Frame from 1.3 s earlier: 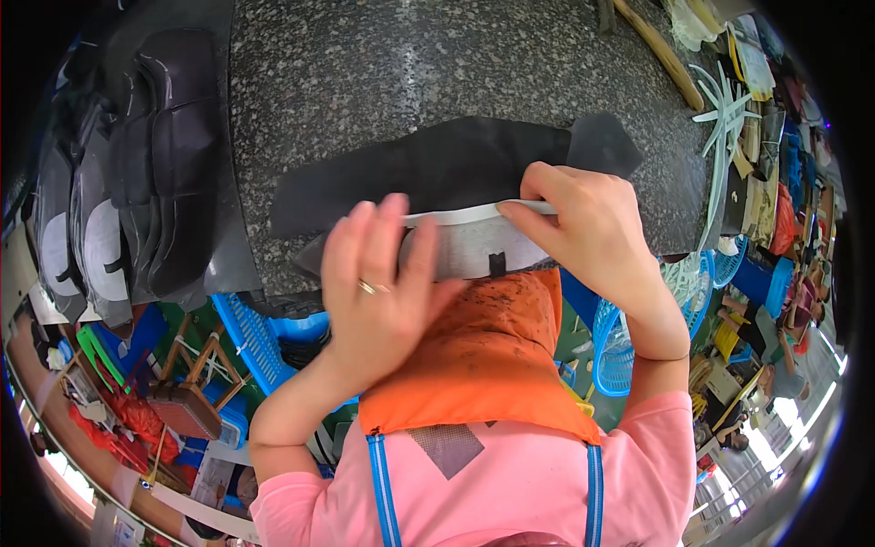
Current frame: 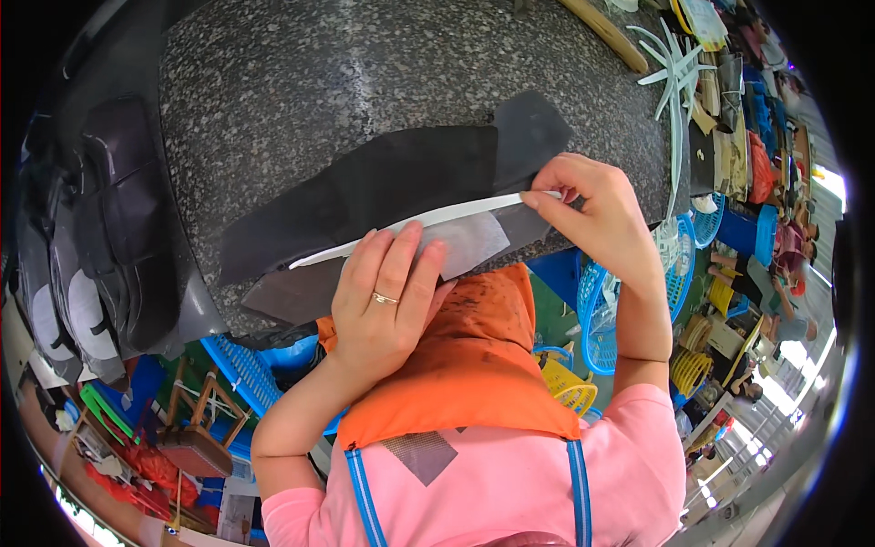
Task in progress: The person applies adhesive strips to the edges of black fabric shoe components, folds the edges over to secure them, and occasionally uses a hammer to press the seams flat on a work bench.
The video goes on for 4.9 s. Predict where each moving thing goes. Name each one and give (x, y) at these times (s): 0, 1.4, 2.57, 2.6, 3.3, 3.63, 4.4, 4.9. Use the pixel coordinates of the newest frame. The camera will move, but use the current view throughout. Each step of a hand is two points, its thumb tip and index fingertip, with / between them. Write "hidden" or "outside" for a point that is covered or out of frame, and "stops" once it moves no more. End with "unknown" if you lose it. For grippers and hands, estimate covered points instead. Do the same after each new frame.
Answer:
black fabric shoe piece: (410, 198) (436, 252) (420, 232) (422, 230) (393, 221) (410, 229) (417, 241) (397, 245)
left hand: (430, 283)/(449, 242) (317, 299)/(301, 262) (459, 278)/(473, 236) (458, 275)/(472, 237) (466, 234)/(486, 202) (456, 266)/(466, 247) (464, 177)/(465, 166) (485, 220)/(496, 198)
right hand: (531, 198)/(542, 193) (418, 306)/(382, 288) (533, 196)/(532, 159) (528, 189)/(529, 156) (536, 179)/(541, 158) (556, 198)/(544, 160) (528, 147)/(515, 124) (534, 154)/(514, 139)

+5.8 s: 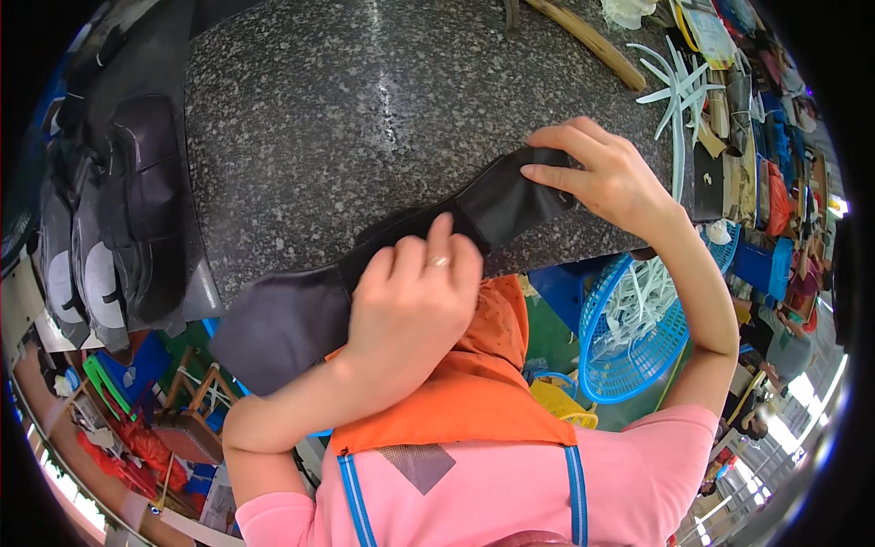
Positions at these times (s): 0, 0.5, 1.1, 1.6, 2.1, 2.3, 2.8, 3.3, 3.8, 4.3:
black fabric shoe piece: (396, 239) (404, 233) (400, 243) (333, 246) (170, 189) (170, 185) (179, 253) (245, 381) hidden hidden
stack of folded black shoe pieces: (145, 212) (145, 212) (145, 212) (145, 212) (158, 206) (154, 204) (165, 281) (233, 406) (326, 417) (324, 381)
left hand: (442, 270)/(450, 245) (399, 259)/(399, 248) (405, 301)/(412, 280) (346, 301)/(331, 218) (161, 184)/(111, 173) (174, 185)/(119, 155) (164, 278)/(141, 221) (266, 440)/(223, 380) (343, 424)/(320, 381) (334, 380)/(317, 362)
right hand: (570, 184)/(540, 168) (456, 274)/(439, 231) (449, 292)/(433, 267) (387, 257)/(382, 272) (370, 251)/(359, 244) (369, 245)/(359, 240) (359, 220)/(349, 217) (322, 289)/(323, 282) (375, 240)/(371, 233) (415, 236)/(410, 229)

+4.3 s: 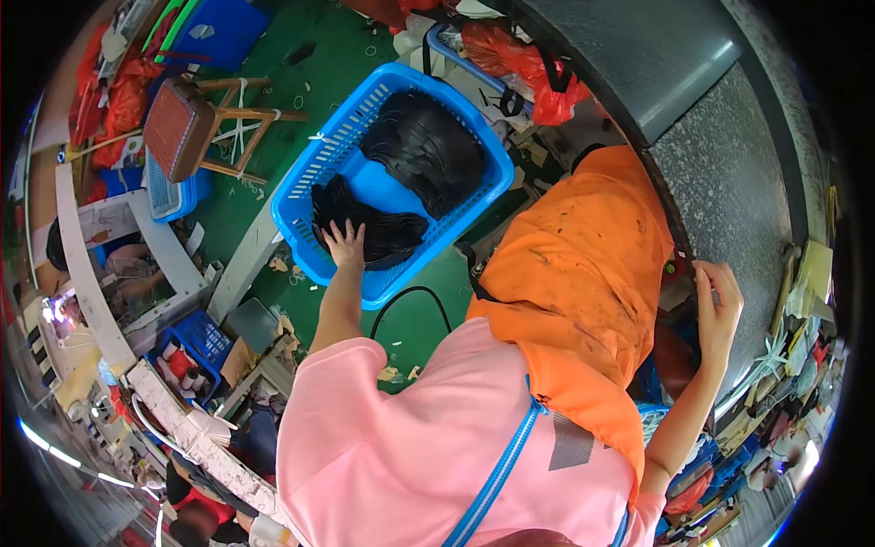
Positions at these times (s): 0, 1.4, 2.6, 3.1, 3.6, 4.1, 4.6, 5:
wooden-handled hammer: (784, 285) (784, 285) (780, 259) (764, 321) (755, 330) (748, 322) (758, 332) (750, 326)
grey shoe piece with white patch: hidden hidden (633, 74) (681, 251) (698, 262) (710, 259) (714, 263) (726, 276)
left hand: (358, 247)/(364, 219) (348, 196)/(342, 185) (645, 69)/(648, 56) (697, 272)/(699, 265) (704, 265)/(715, 269) (695, 263)/(709, 270) (712, 258)/(717, 255) (711, 258)/(721, 269)
right hand: (701, 272)/(699, 266) (719, 282)/(719, 284) (751, 251)/(748, 248) (731, 328)/(747, 318) (728, 340)/(734, 326) (724, 326)/(734, 322) (730, 331)/(733, 323) (732, 328)/(736, 327)

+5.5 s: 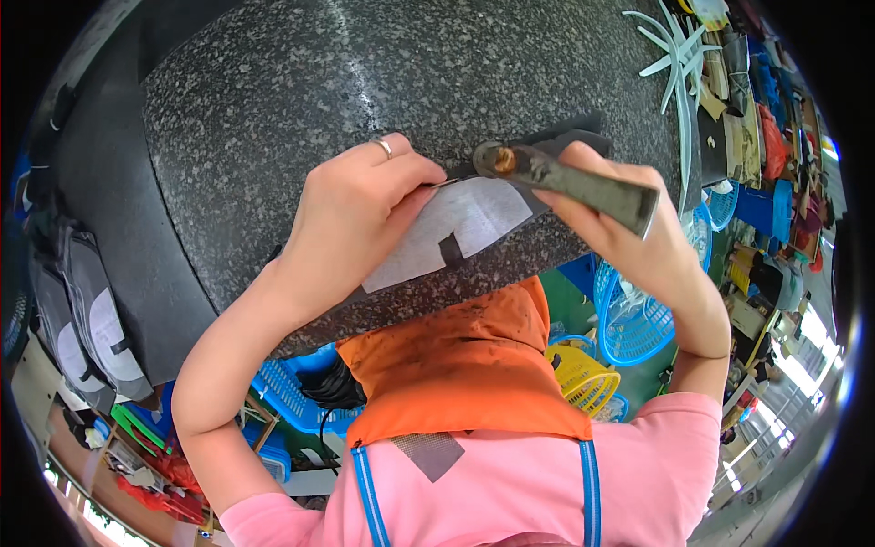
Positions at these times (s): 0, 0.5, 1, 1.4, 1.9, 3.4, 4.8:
wooden-handled hammer: (567, 182) (524, 234) (447, 248) (386, 296) (354, 288) (468, 155) (425, 164)
grey shoe piece with white patch: (444, 230) (429, 244) (393, 272) (364, 276) (366, 288) outside outside
pile of grey shoe pieces with white patches: (89, 321) (89, 321) (89, 321) (89, 321) (89, 321) (94, 284) (113, 334)
left hand: (417, 200)/(438, 179) (380, 242)/(387, 222) (327, 275)/(328, 270) (292, 311)/(293, 289) (281, 307)/(266, 299) (87, 333)/(51, 305) (239, 357)/(177, 345)
right hand: (554, 205)/(555, 185) (507, 231)/(503, 202) (438, 267)/(446, 242) (398, 287)/(405, 265) (357, 292)/(367, 271) (452, 177)/(455, 159) (417, 192)/(407, 165)

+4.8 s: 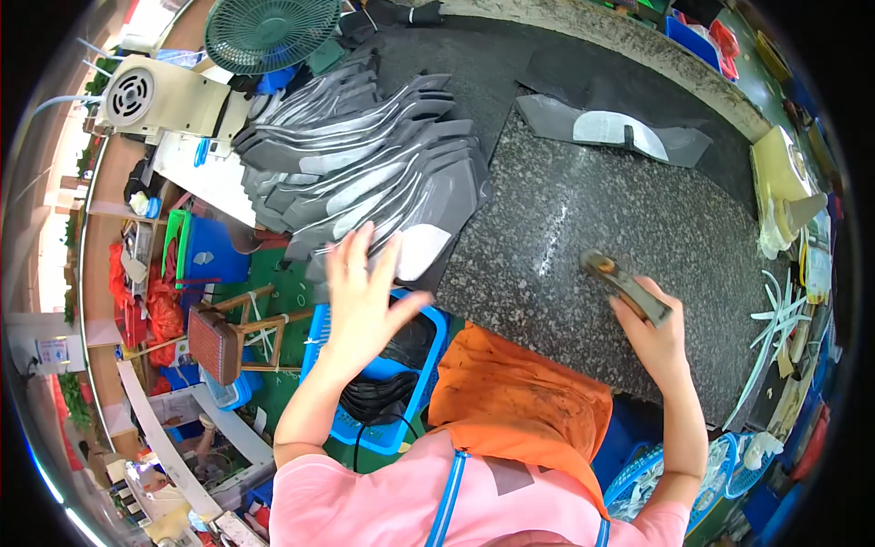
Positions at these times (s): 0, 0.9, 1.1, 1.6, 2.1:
wooden-handled hammer: (629, 290) (461, 315) (583, 292) (663, 361) (650, 362)
grey shoe piece with white patch: (424, 239) (399, 286) (488, 306) (550, 341) (545, 347)
left hand: (408, 291)/(395, 234) (406, 185)/(410, 172) (441, 196)/(449, 165) (608, 327)/(617, 314) (583, 329)/(601, 319)
right hand: (614, 301)/(619, 284) (490, 301)/(488, 284) (565, 309)/(573, 287) (665, 376)/(675, 356) (656, 365)/(669, 353)

